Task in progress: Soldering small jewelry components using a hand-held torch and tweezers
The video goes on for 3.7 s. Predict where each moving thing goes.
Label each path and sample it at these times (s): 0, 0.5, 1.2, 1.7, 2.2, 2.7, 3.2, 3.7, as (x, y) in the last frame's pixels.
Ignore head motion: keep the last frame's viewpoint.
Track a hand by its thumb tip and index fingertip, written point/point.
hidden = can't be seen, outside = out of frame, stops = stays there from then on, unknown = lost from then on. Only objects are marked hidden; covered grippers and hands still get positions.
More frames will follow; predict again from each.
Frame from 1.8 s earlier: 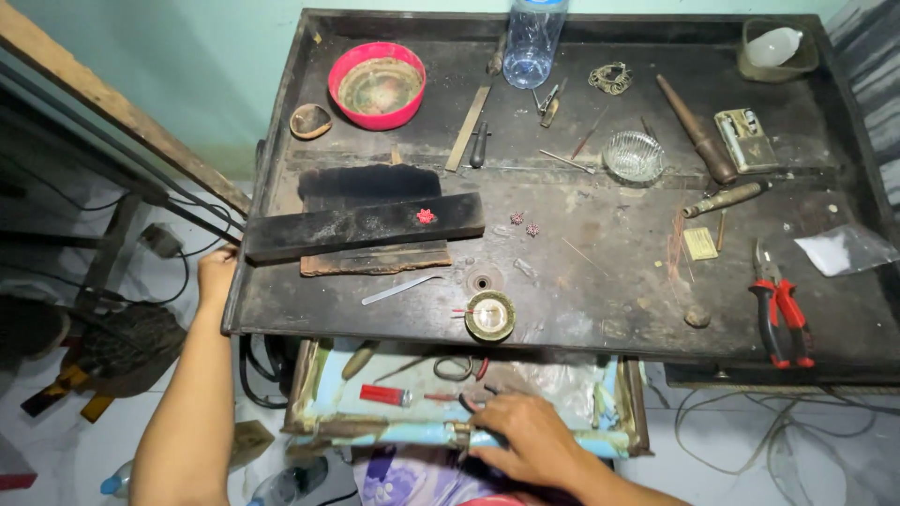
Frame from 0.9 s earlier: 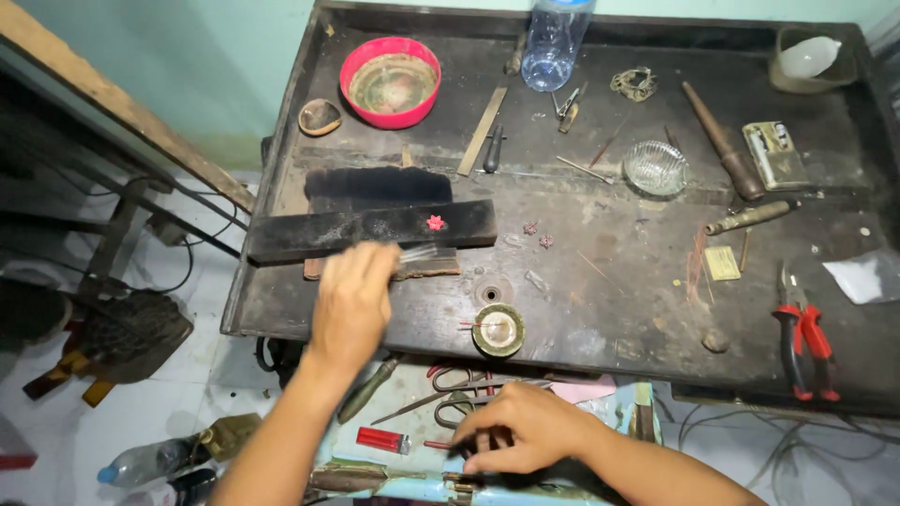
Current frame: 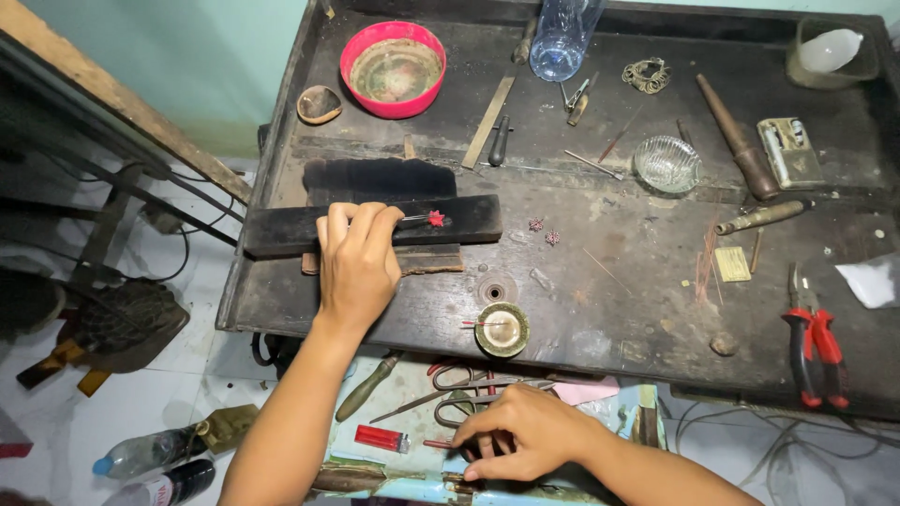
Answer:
metal tweezers: (405, 221) (435, 251) (441, 267) (448, 290) (457, 318) (458, 323) (456, 321) hidden
small flower-shaped jewelry piece: (436, 218) (481, 253) (490, 272) (493, 267) (499, 297) (503, 299) (499, 292) (490, 269)
left hand: (379, 231)/(399, 217) (419, 251)/(434, 251) (431, 266)/(442, 264) (416, 280)/(429, 278) (417, 333)/(428, 325) (429, 341)/(432, 334) (431, 338)/(440, 327) (410, 300)/(436, 292)

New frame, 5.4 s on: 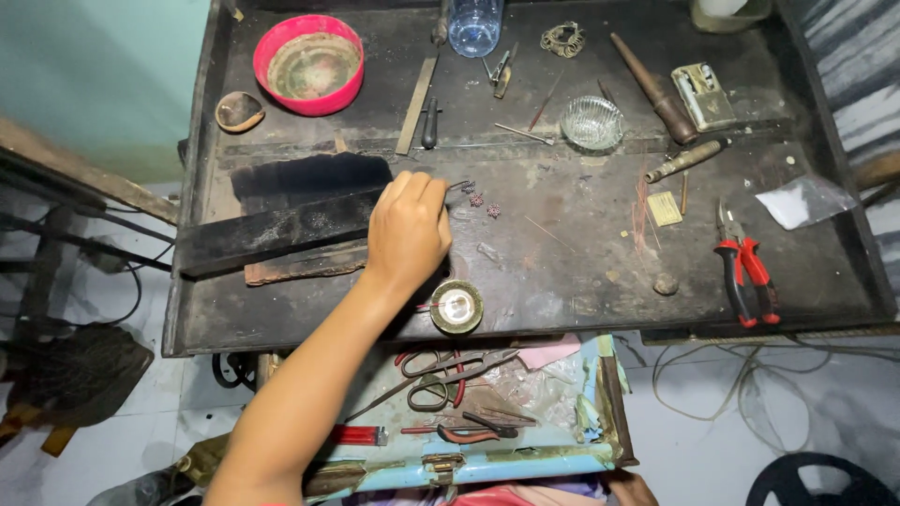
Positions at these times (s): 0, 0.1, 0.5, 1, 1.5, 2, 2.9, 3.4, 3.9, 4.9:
metal tweezers: (450, 188) (464, 204) (476, 209) (491, 252) (461, 198) (469, 257) (395, 249) (368, 286) (375, 289) (364, 293)
small flower-shaped jewelry piece: (477, 201) (477, 201) (477, 201) (477, 201) (477, 199) (489, 258) stops
small flower-shaped jewelry piece: (494, 211) (494, 211) (493, 209) (514, 258) (514, 255) (514, 255) (514, 255) (514, 255) (514, 255) (520, 242)
left hand: (441, 199)/(444, 198) (452, 211)/(457, 206) (465, 216)/(462, 223) (479, 256)/(482, 252) (450, 213)/(452, 208) (450, 268)/(462, 259) (378, 263)/(383, 250) (356, 287)/(362, 286) (360, 295)/(363, 293) (415, 378)/(422, 373)

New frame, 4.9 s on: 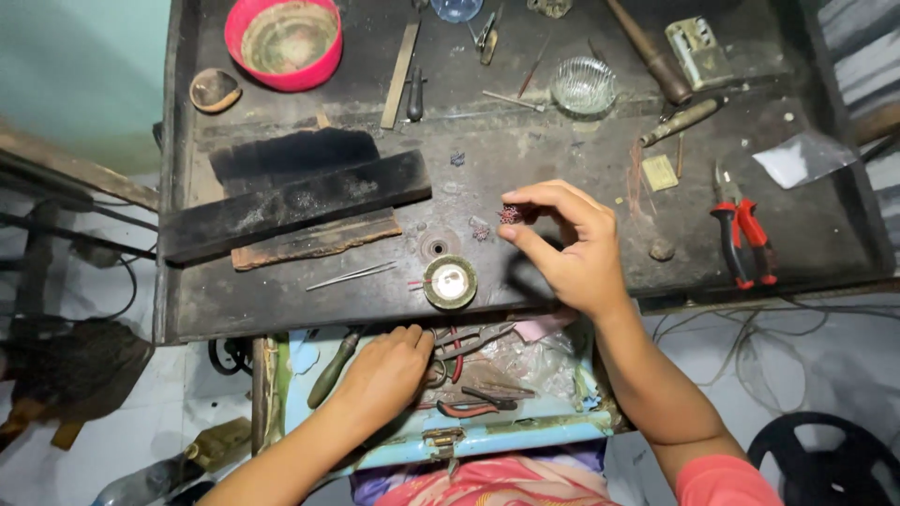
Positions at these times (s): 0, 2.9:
left hand: (412, 360)/(419, 354) (492, 359)/(488, 352)
right hand: (502, 226)/(506, 200) (885, 465)/(873, 446)

